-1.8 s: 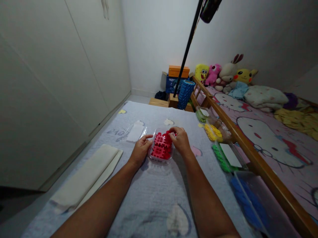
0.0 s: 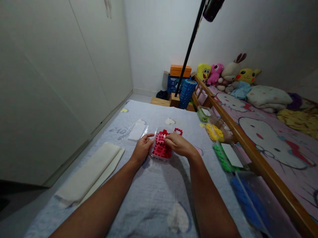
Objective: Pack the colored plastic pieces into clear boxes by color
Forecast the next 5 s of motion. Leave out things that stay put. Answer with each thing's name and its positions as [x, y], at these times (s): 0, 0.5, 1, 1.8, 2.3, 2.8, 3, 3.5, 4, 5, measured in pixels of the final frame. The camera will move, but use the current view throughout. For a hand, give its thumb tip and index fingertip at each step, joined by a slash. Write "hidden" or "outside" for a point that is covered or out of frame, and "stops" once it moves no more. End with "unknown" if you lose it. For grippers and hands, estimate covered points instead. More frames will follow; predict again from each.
clear lid with white label: [138, 131] [138, 131] [138, 131] [138, 131] [138, 131] [138, 131] [138, 131] [138, 131] [138, 128] [143, 124]
red plastic square frame piece: [178, 132] [178, 132] [178, 132] [178, 132] [179, 132] [181, 129] [172, 130] [169, 136] hidden hidden
left hand: [156, 139]/[156, 136] [156, 139]/[155, 136] [156, 139]/[155, 136] [155, 139]/[155, 136] [156, 139]/[155, 136] [156, 139]/[155, 136] [155, 139]/[155, 136] [156, 139]/[155, 136] [145, 136]/[145, 131] [143, 134]/[143, 136]
right hand: [164, 140]/[167, 148] [165, 140]/[162, 145] [165, 144]/[162, 149] [166, 143]/[161, 147] [181, 138]/[179, 133] [181, 135]/[180, 134] [174, 138]/[173, 137] [172, 142]/[170, 141] [184, 141]/[182, 141] [186, 148]/[183, 147]

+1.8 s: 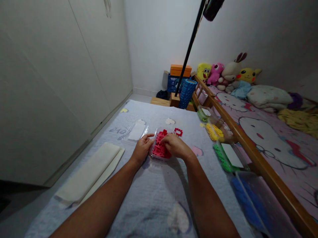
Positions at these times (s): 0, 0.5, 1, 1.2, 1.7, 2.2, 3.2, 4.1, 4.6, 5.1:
clear lid with white label: [138, 131] [138, 131] [138, 131] [138, 131] [138, 131] [138, 129] [143, 125] [171, 134] [164, 140] [164, 142]
red plastic square frame piece: [178, 132] [179, 132] [181, 129] [172, 130] [169, 137] hidden hidden hidden hidden hidden
left hand: [156, 139]/[155, 136] [156, 139]/[155, 136] [156, 140]/[155, 136] [155, 139]/[155, 136] [156, 139]/[155, 136] [145, 136]/[145, 131] [143, 134]/[143, 136] [158, 139]/[155, 143] [152, 142]/[153, 138] [151, 145]/[152, 140]
right hand: [167, 143]/[161, 148] [181, 138]/[179, 133] [181, 135]/[180, 134] [174, 138]/[173, 137] [172, 142]/[170, 141] [184, 141]/[182, 141] [186, 148]/[183, 148] [179, 146]/[179, 150] [174, 149]/[176, 154] [173, 150]/[176, 146]

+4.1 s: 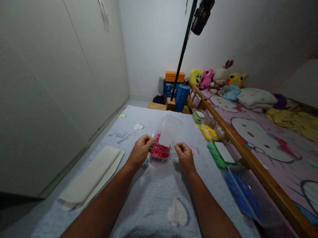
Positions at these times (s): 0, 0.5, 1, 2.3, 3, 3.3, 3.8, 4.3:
clear box of red pieces: [161, 148] [161, 148] [161, 148] [162, 147] [161, 147] [162, 147] [163, 145] [165, 143]
clear lid with white label: [167, 134] [161, 141] [161, 143] [162, 142] [162, 142] [162, 142] [163, 140] [165, 138]
left hand: [156, 139]/[153, 143] [150, 144]/[151, 139] [149, 146]/[150, 142] [155, 146]/[154, 141] [156, 147]/[154, 140] [156, 147]/[154, 140] [155, 143]/[154, 141] [156, 143]/[156, 139]
right hand: [175, 146]/[176, 149] [171, 148]/[173, 154] [170, 150]/[172, 147] [169, 150]/[172, 143] [168, 150]/[172, 143] [168, 150]/[172, 142] [172, 149]/[176, 141] [172, 149]/[174, 146]

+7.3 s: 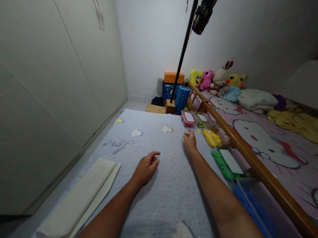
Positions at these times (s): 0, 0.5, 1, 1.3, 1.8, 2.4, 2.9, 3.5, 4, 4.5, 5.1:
folded white cloth: [81, 199] [81, 199] [81, 199] [86, 197] [87, 198] [84, 199] [84, 197] [82, 191] [81, 196] [84, 200] [84, 200]
smartphone: hidden hidden hidden hidden hidden hidden [99, 163] [91, 197] [128, 193] [145, 185] [155, 169]
left hand: [159, 160]/[161, 156] [161, 168]/[164, 165] [100, 188]/[94, 174] [94, 193]/[89, 184] [87, 188]/[86, 187] [77, 187]/[81, 184] [74, 186]/[78, 190] [73, 184]/[79, 188] [112, 189]/[120, 183] [144, 181]/[146, 187] [150, 165]/[155, 164]
right hand: [184, 136]/[187, 130] [172, 162]/[170, 155] [172, 161]/[170, 156] [172, 161]/[170, 156] [159, 163]/[155, 157] [109, 163]/[98, 159] [103, 163]/[95, 161] [120, 168]/[115, 169] [149, 163]/[143, 164] [155, 158]/[151, 156] [165, 162]/[162, 165]

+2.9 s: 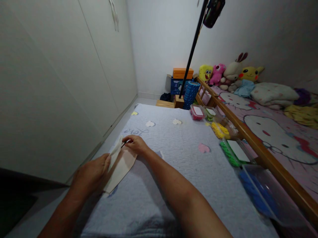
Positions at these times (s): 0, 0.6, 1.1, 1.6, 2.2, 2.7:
smartphone: [123, 145] [123, 165] [149, 164] [162, 161] [168, 152] [169, 150]
left hand: [109, 158]/[110, 162] [109, 156]/[111, 160] [138, 160]/[142, 158] [161, 156]/[162, 162] [164, 149]/[167, 148] [163, 145]/[168, 148]
right hand: [126, 145]/[120, 143] [141, 148]/[137, 148] [164, 144]/[160, 144] [169, 141]/[165, 140] [176, 146]/[173, 149] [173, 149]/[173, 147]

